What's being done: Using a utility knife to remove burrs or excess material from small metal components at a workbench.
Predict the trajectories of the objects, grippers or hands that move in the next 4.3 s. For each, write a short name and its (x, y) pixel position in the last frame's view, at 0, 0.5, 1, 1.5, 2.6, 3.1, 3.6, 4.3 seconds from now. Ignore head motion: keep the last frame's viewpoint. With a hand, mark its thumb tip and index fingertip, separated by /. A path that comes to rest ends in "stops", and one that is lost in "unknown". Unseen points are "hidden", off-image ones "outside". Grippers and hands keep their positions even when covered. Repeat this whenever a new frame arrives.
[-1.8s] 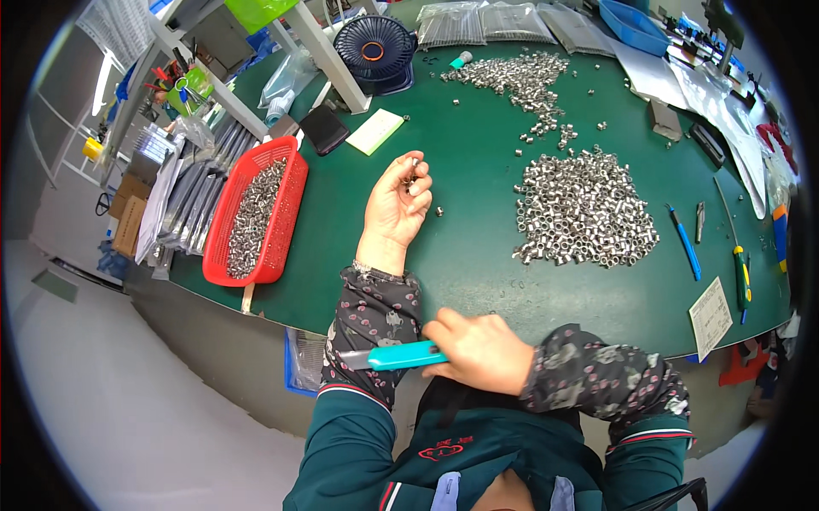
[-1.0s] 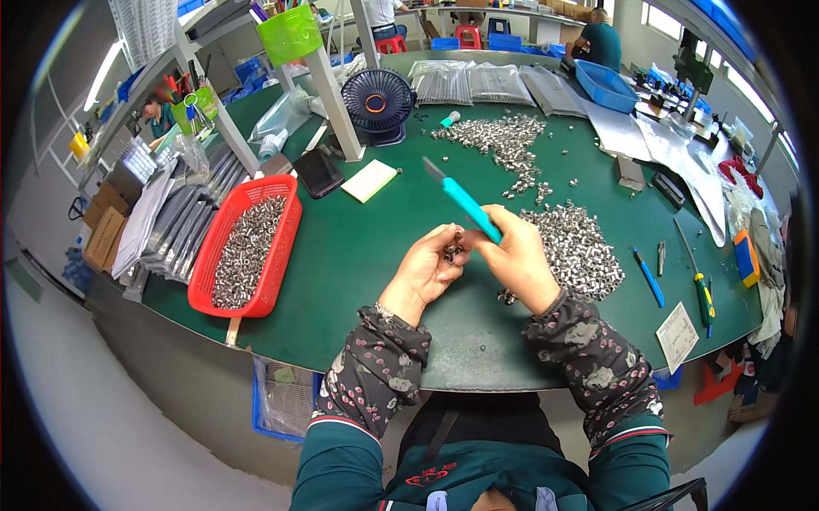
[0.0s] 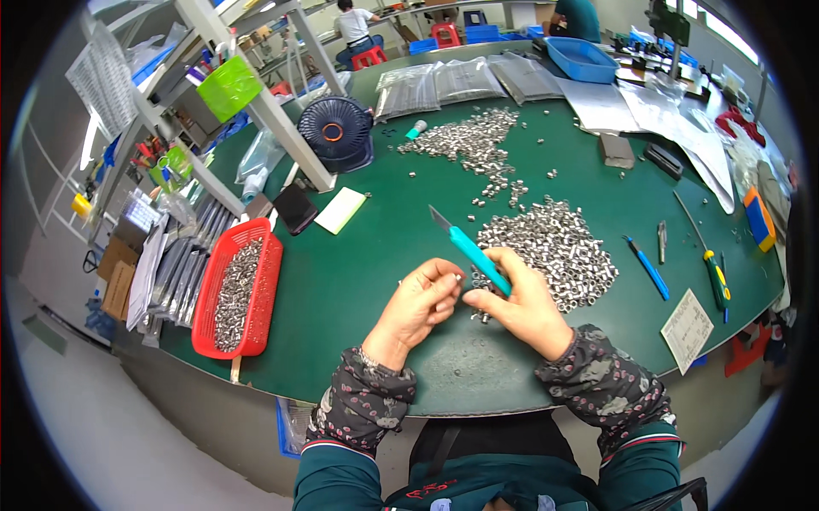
teal utility knife: (477, 257) (490, 259) (478, 280) (478, 281) (475, 279) (487, 259) (478, 273) (482, 279)
handful of small metal parts: (449, 282) (414, 269) (414, 261) (420, 262) (419, 260) (417, 257) (420, 255) (426, 261)
left hand: (451, 274)/(459, 275) (415, 258)/(422, 252) (408, 250)/(416, 246) (419, 258)/(424, 251) (417, 255)/(422, 248) (411, 253)/(419, 248) (414, 256)/(417, 245) (425, 261)/(428, 255)
right hand: (465, 298)/(481, 261) (498, 286)/(507, 259) (492, 303)/(491, 281) (493, 303)/(490, 285) (494, 300)/(493, 275) (504, 285)/(508, 256) (495, 296)/(495, 269) (497, 299)/(495, 281)

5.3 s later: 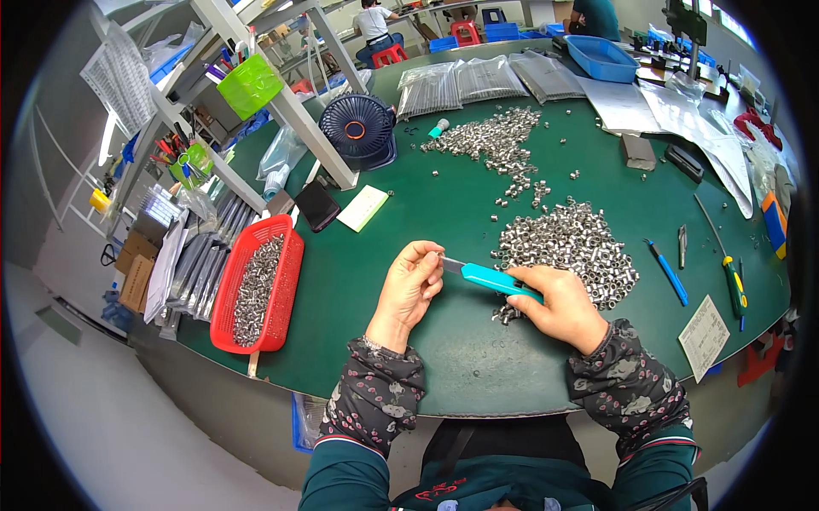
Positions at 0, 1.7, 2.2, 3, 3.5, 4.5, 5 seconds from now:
teal utility knife: (493, 280) (503, 263) (495, 274) (497, 269) (495, 278) (512, 246) (507, 258)
handful of small metal parts: (438, 258) hidden (431, 261) (434, 265) (436, 260) (474, 291) (442, 266)
left hand: (431, 254)/(435, 250) (424, 282)/(417, 277) (424, 250)/(434, 249) (427, 252)/(436, 261) (429, 255)/(436, 249) (489, 297)/(487, 287) (442, 259)/(443, 258)
right hand: (512, 301)/(509, 277) (522, 286)/(525, 256) (515, 297)/(518, 269) (515, 296)/(516, 268) (512, 300)/(512, 273) (528, 272)/(532, 241) (523, 283)/(525, 254)

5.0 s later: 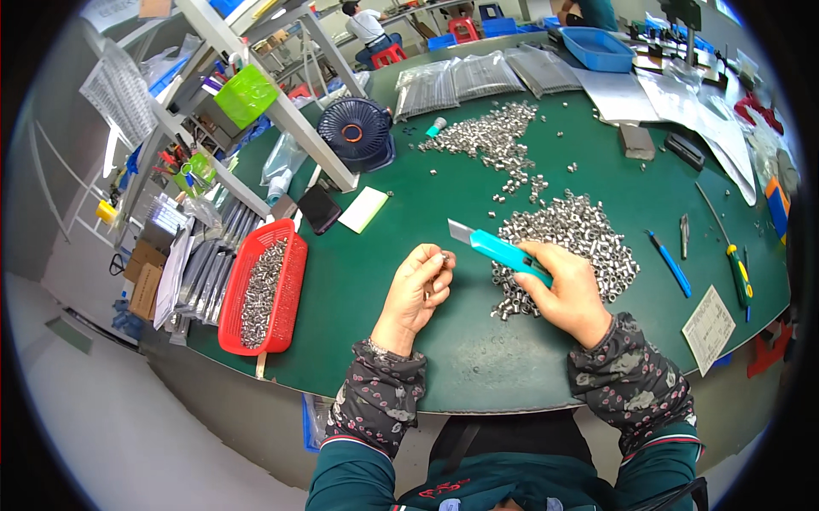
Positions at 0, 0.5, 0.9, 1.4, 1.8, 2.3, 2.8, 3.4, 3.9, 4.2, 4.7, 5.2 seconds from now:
teal utility knife: (503, 253) (494, 271) (493, 273) (489, 273) (498, 263) (492, 275) (501, 259) (505, 241) (506, 247) (499, 265) (495, 271) (491, 277)
handful of small metal parts: (440, 263) (433, 256) (432, 260) (435, 263) (431, 256) (437, 261) (434, 257) (473, 284) (457, 262) (433, 256) stops
left hand: (440, 256)/(441, 255) (426, 249)/(434, 246) (428, 249)/(434, 246) (430, 250)/(441, 258) (424, 243)/(438, 247) (431, 250)/(439, 251) (425, 247)/(434, 250) (492, 286)/(487, 278) (454, 256)/(455, 258) (427, 248)/(430, 248) stops
right hand: (520, 278)/(521, 248) (512, 294)/(511, 264) (511, 296)/(510, 267) (514, 292)/(511, 263) (518, 285)/(517, 256) (511, 296)/(510, 270) (520, 282)/(523, 253) (522, 267)/(525, 239) (521, 272)/(524, 243) (515, 287)/(515, 258) unknown

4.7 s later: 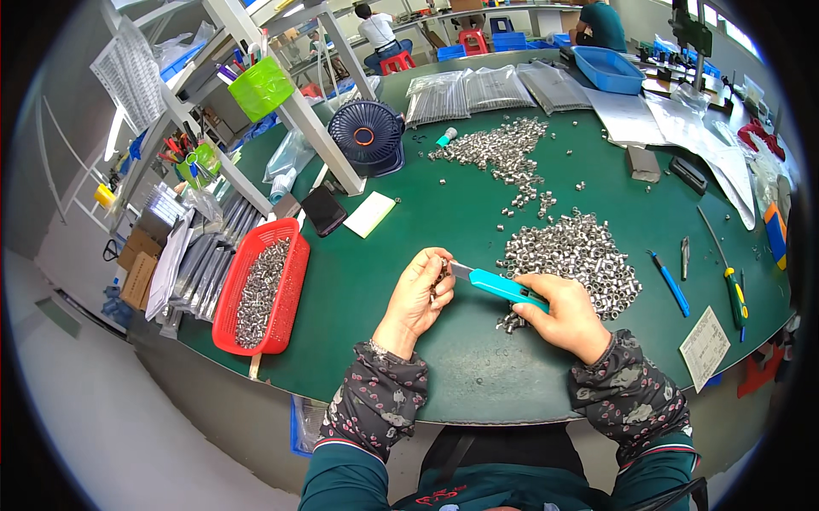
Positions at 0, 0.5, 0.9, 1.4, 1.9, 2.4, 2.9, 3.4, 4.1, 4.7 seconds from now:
left hand: (435, 256)/(446, 255) (434, 256)/(444, 258) (435, 257)/(444, 265) (437, 256)/(446, 267) (436, 254)/(446, 272) (436, 253)/(445, 275) (439, 253)/(440, 287) (451, 266)/(440, 294) (437, 257)/(446, 276) (441, 262)/(447, 259)

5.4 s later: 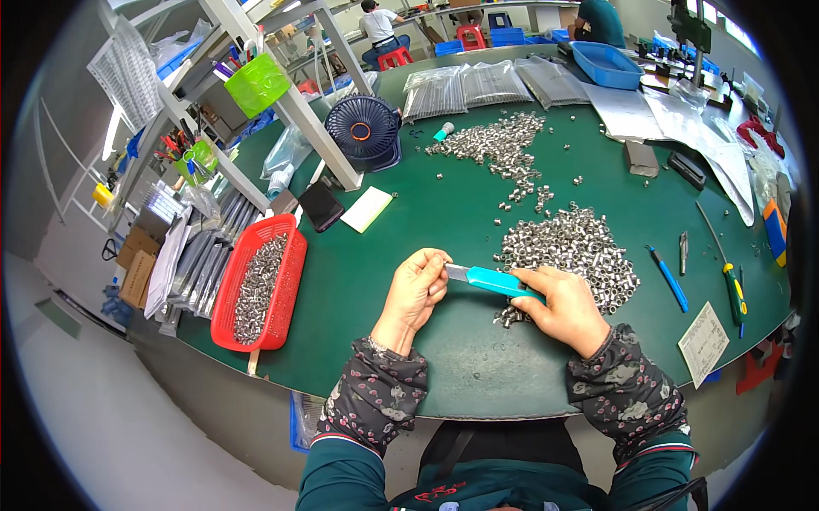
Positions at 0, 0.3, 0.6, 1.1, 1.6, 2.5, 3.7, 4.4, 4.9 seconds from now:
teal utility knife: (498, 282) (498, 280) (499, 275) (483, 318) (497, 281) (492, 283) (495, 276) (493, 272) (516, 240)
handful of small metal parts: (442, 268) (443, 267) (443, 266) (415, 256) (422, 259) (438, 258) (427, 267) (436, 268) (433, 272)
left hand: (438, 255)/(447, 259) (436, 255)/(446, 261) (436, 253)/(447, 263) (408, 240)/(422, 248) (416, 245)/(426, 247) (435, 253)/(442, 249) (423, 249)/(433, 245) (429, 254)/(443, 262) (495, 306)/(496, 307)
right hand: (517, 304)/(515, 277) (519, 300)/(518, 272) (524, 294)/(524, 264) (517, 326)/(501, 302) (517, 306)/(521, 273) (515, 309)/(510, 280) (520, 301)/(516, 268) (522, 302)/(518, 267) (539, 274)/(542, 237)

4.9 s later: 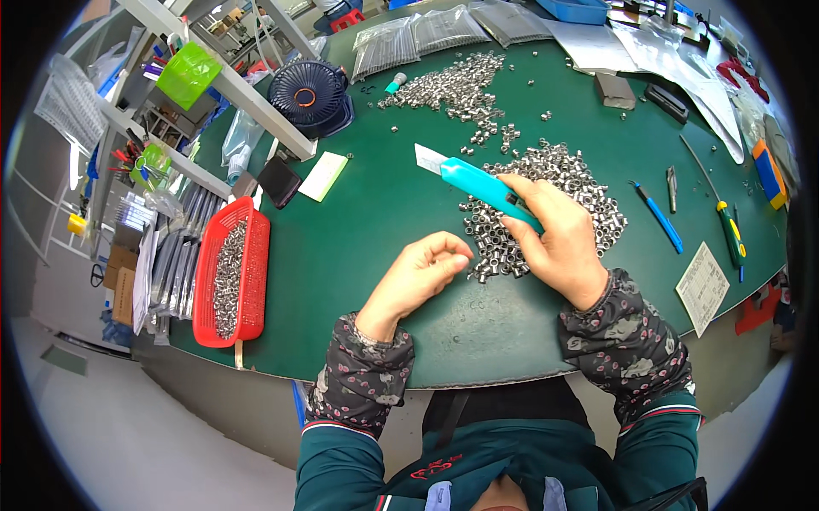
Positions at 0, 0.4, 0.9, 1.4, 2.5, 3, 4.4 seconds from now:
teal utility knife: (479, 185) (473, 188) (468, 216) (463, 229) (467, 222) (461, 234) (464, 229)
left hand: (467, 260)/(469, 261) (471, 269)/(469, 258) (393, 218)/(394, 214) (386, 208)/(399, 201) (383, 206)/(400, 202) (388, 209)/(406, 210) (385, 205)/(400, 204)
right hand: (510, 220)/(507, 179) (504, 221)/(501, 181) (498, 243)/(491, 207) (494, 253)/(484, 219) (497, 247)/(486, 210) (494, 260)/(481, 222) (495, 253)/(482, 219)

